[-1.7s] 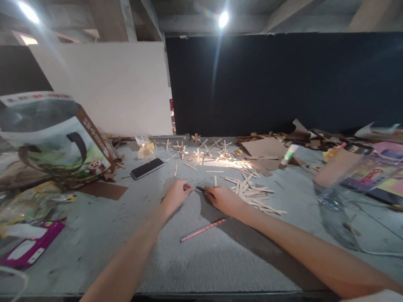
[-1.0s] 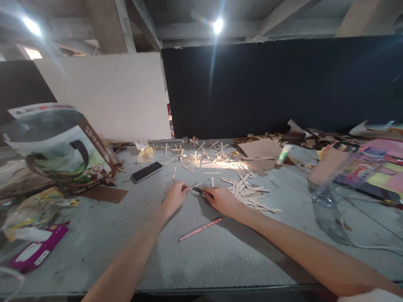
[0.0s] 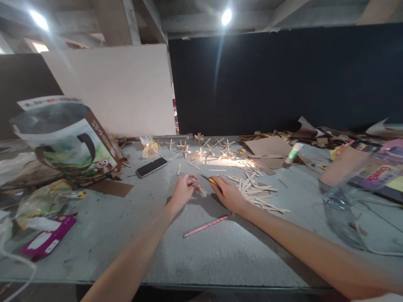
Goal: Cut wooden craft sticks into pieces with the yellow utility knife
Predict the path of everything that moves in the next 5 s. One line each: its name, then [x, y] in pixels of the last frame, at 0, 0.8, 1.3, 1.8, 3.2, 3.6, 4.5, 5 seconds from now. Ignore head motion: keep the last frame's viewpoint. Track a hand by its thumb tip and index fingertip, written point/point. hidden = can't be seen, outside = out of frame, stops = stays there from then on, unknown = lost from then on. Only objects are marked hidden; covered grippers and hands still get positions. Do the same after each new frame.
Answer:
yellow utility knife: [212, 181] [213, 184] [208, 188] [206, 190] stops
left hand: [203, 182]/[196, 180] [195, 188]/[197, 189] stops
right hand: [211, 185]/[207, 182] [213, 189]/[209, 179] [211, 193]/[205, 183] [210, 195]/[203, 184] [213, 201]/[203, 184] stops

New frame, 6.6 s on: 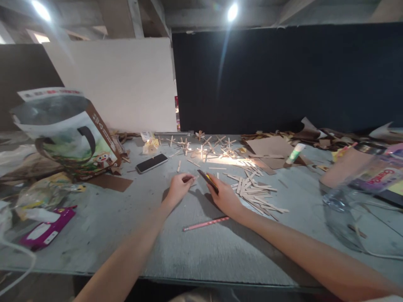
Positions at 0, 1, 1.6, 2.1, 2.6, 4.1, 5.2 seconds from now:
yellow utility knife: [209, 180] [218, 177] [218, 175] [215, 176] [219, 174] [210, 177] [212, 177]
wooden craft stick: [192, 179] [199, 184] [188, 177] [196, 183] [188, 180] [190, 174] [200, 175]
left hand: [196, 178]/[194, 180] [208, 184]/[204, 185] [199, 174]/[195, 178] [205, 183]/[200, 186] [195, 170]/[192, 177] [196, 170]/[196, 174] [202, 177]/[203, 182]
right hand: [209, 186]/[204, 175] [210, 180]/[213, 186] [210, 178]/[213, 184] [208, 180]/[211, 185] [211, 177]/[212, 185] [210, 181]/[204, 177] [214, 180]/[207, 177]

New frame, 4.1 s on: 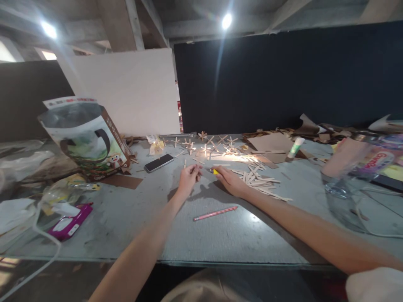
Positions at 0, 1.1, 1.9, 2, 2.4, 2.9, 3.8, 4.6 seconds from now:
wooden craft stick: [196, 169] [206, 169] [206, 170] [206, 169] [197, 168] [202, 169] [205, 168] [205, 169]
left hand: [202, 164]/[202, 169] [209, 170]/[209, 176] [212, 171]/[211, 178] [211, 169]/[210, 177] [203, 163]/[201, 165] [208, 170]/[202, 162] [208, 174]/[204, 162] [203, 177]/[207, 164]

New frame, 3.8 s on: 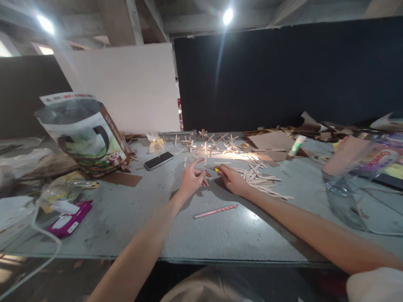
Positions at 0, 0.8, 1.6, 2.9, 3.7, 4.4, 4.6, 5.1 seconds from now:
left hand: [208, 172]/[204, 160] [203, 175]/[207, 161] [205, 166]/[202, 159] [207, 169]/[206, 160] [205, 172]/[206, 164] [205, 170]/[202, 168] [207, 170]/[203, 168] [205, 172]/[204, 165]

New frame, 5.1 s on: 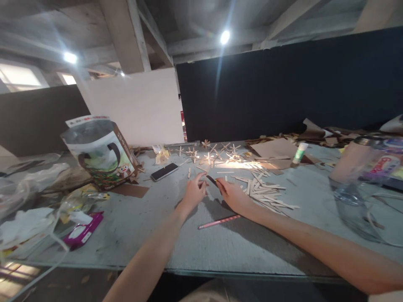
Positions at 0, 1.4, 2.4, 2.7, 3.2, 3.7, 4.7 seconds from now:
left hand: [208, 182]/[207, 175] [208, 179]/[203, 179] [214, 184]/[209, 180] [213, 184]/[208, 177] [211, 182]/[206, 171] [210, 179]/[199, 162] [209, 174]/[211, 179]
right hand: [217, 184]/[214, 187] [217, 186]/[209, 180] [220, 183]/[215, 176] [220, 184]/[213, 178] [222, 186]/[216, 179] [220, 186]/[215, 179] [220, 185]/[211, 177]

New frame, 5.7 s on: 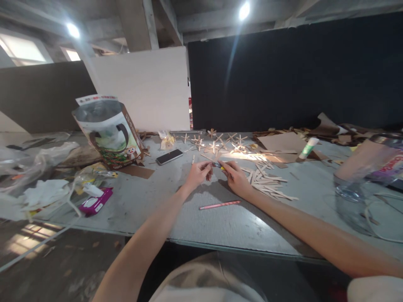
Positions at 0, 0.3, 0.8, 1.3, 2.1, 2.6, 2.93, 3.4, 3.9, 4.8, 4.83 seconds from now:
yellow utility knife: [222, 168] [222, 168] [222, 168] [223, 167] [220, 171] [218, 177] stops
wooden craft stick: [207, 165] [207, 165] [207, 165] [206, 164] [191, 150] [177, 151] [184, 149] [199, 157] [209, 160] [190, 154] [189, 154]
thin wooden craft stick: [205, 156] [205, 156] [205, 156] [205, 156] [205, 156] [205, 156] [207, 155] [210, 153] [214, 154] [207, 157] [207, 157]
left hand: [214, 163]/[215, 169] [214, 164]/[215, 169] [215, 164]/[215, 170] [214, 162]/[214, 166] [198, 153]/[188, 148] [183, 154]/[179, 155] [186, 153]/[185, 154] [203, 158]/[201, 159] [210, 165]/[209, 166] [191, 158]/[191, 158] [189, 157]/[190, 158]
right hand: [224, 171]/[216, 161] [224, 171]/[216, 161] [225, 171]/[216, 162] [226, 170]/[217, 160] [221, 173]/[213, 166] [205, 164]/[208, 168] [190, 161]/[192, 156] [211, 154]/[210, 157] [218, 160]/[216, 159] [216, 163]/[213, 163] [215, 163]/[212, 163]

